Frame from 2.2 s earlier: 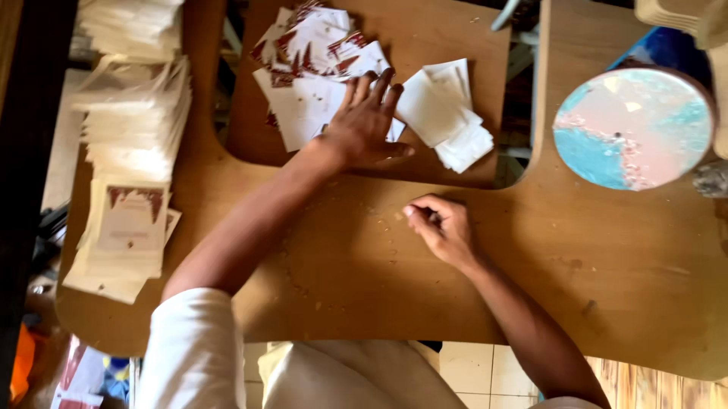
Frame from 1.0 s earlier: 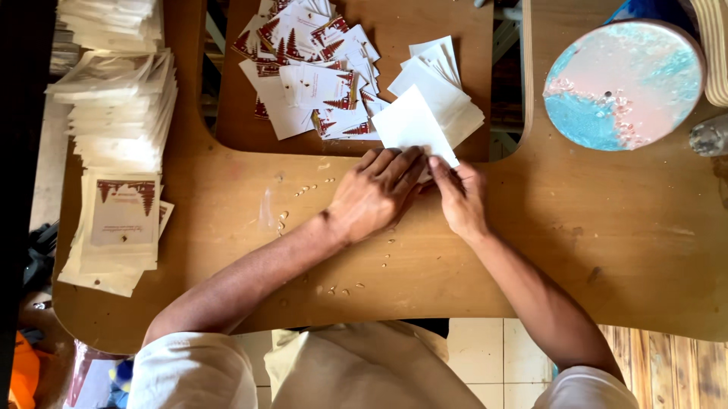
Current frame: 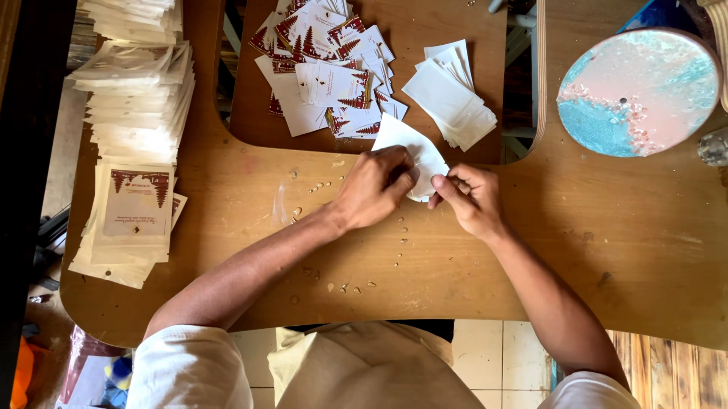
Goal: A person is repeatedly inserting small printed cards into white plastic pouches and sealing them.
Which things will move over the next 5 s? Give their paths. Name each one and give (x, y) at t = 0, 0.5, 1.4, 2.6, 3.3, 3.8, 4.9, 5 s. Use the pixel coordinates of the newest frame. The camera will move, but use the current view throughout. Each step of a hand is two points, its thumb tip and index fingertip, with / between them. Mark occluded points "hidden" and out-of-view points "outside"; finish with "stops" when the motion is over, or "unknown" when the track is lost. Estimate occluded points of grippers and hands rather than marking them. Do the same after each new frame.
white plastic pouch: (409, 157) (411, 158) (409, 184) (382, 174) (382, 175) (373, 150) stops
card with red tree print: (334, 85) (334, 85) (334, 85) (331, 80) (348, 81) (442, 109) (450, 161) (452, 168)
left hand: (413, 175)/(409, 182) (416, 183)/(414, 185) (410, 230)/(438, 171) (414, 214)/(406, 155) (415, 212)/(406, 156) (413, 188)/(399, 126) stops
right hand: (433, 179)/(437, 195) (424, 193)/(430, 186) (428, 206)/(434, 212) (340, 107)/(338, 62) (372, 72)/(367, 56) (445, 98)/(462, 65) (454, 145)/(455, 140) (450, 150)/(448, 140)

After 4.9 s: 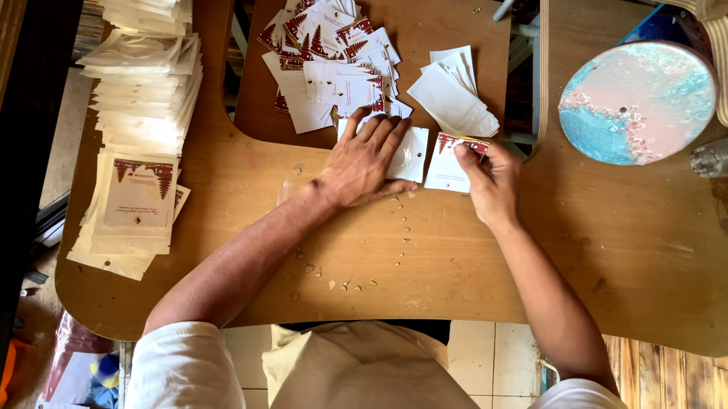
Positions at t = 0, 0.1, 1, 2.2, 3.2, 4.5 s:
white plastic pouch: (383, 150) (384, 150) (389, 158) (393, 162) (422, 158) (415, 156)
card with red tree print: (456, 164) (458, 171) (446, 178) (418, 170) (438, 163) (409, 151)
left hand: (420, 187)/(408, 121) (419, 188)/(409, 122) (418, 201)/(412, 134) (422, 201)/(420, 143) (411, 155)/(398, 167) (402, 148)/(395, 147)
right hand: (461, 147)/(461, 143) (456, 152)/(454, 143) (440, 174)/(437, 147) (439, 174)/(438, 179) (440, 172)/(446, 177) (446, 174)/(446, 175)

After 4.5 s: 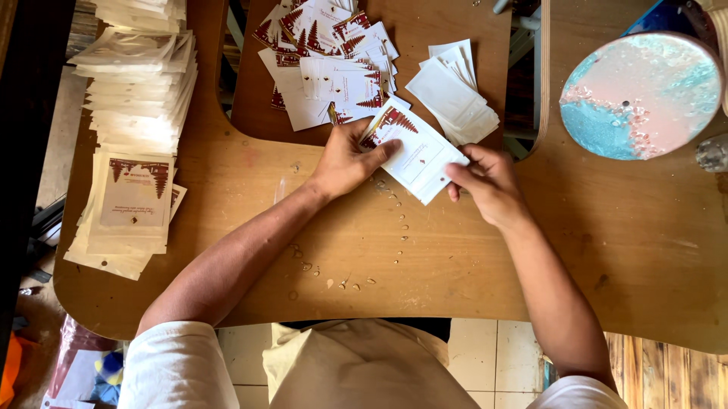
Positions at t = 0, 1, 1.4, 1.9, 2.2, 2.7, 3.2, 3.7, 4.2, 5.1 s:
white plastic pouch: (414, 151) (451, 138) (451, 120) (284, 158) (151, 222) (155, 211) (133, 212) (136, 207) stops
card with red tree print: (407, 145) (456, 131) (454, 113) (285, 149) (156, 212) (160, 201) (133, 202) stops
white plastic pouch: (446, 94) (446, 94) (446, 94) (446, 94) (446, 94) (446, 94) (446, 94) (444, 89) (449, 95) (402, 118)
left hand: (400, 142)/(394, 142) (418, 166)/(413, 169) (411, 154)/(404, 156) (241, 192)/(235, 198) (94, 232)/(79, 249) (200, 211)/(94, 159) (171, 190)/(78, 148) (359, 194)/(360, 154) (406, 130)/(410, 109) (429, 154)/(430, 88)
right hand: (445, 169)/(446, 170) (419, 170)/(422, 185) (440, 165)/(444, 174) (442, 159)/(443, 163) (435, 163)/(438, 172) (433, 164)/(436, 170) (441, 160)/(440, 161) (436, 113)/(473, 76) (466, 92)/(473, 84) (425, 114)/(433, 130)

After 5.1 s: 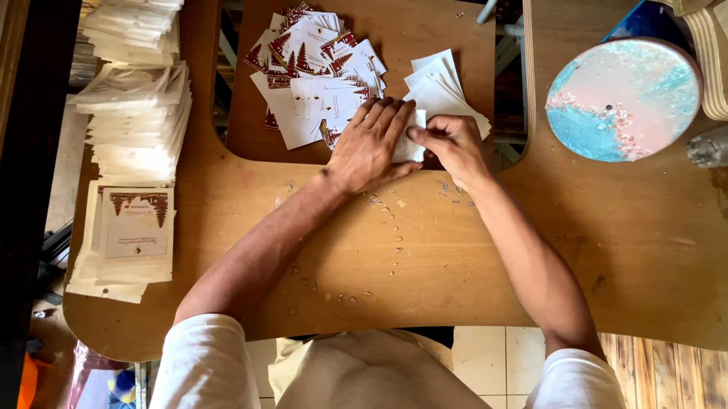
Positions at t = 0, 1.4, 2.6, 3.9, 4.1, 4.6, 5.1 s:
white plastic pouch: (389, 133) (432, 184) (398, 137) (397, 151) (392, 144) (403, 153) (421, 136)
card with red tree print: (339, 100) (362, 99) (457, 147) (449, 162) (449, 150) (438, 165) (446, 147)
left hand: (417, 166)/(412, 104) (446, 237)/(465, 181) (432, 175)/(420, 109) (432, 187)/(432, 135) (433, 183)/(427, 124) (437, 201)/(442, 143) (417, 144)/(414, 124)
right hand: (412, 128)/(421, 143) (373, 105)/(383, 94) (441, 157)/(443, 149) (437, 167)/(439, 172) (452, 157)/(450, 164) (440, 171)/(438, 141) (444, 151)/(449, 142)

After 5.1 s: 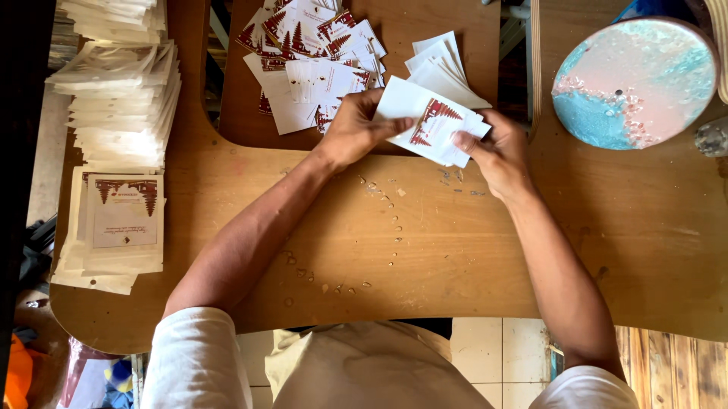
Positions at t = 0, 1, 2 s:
white plastic pouch: (423, 120) (429, 139) (425, 124)
card with red tree print: (449, 132) (437, 142) (421, 118)
left hand: (418, 129)/(415, 107) (424, 136)/(403, 149) (405, 112)/(405, 100)
right hand: (446, 137)/(452, 128) (432, 150)/(442, 153) (455, 141)/(448, 150)

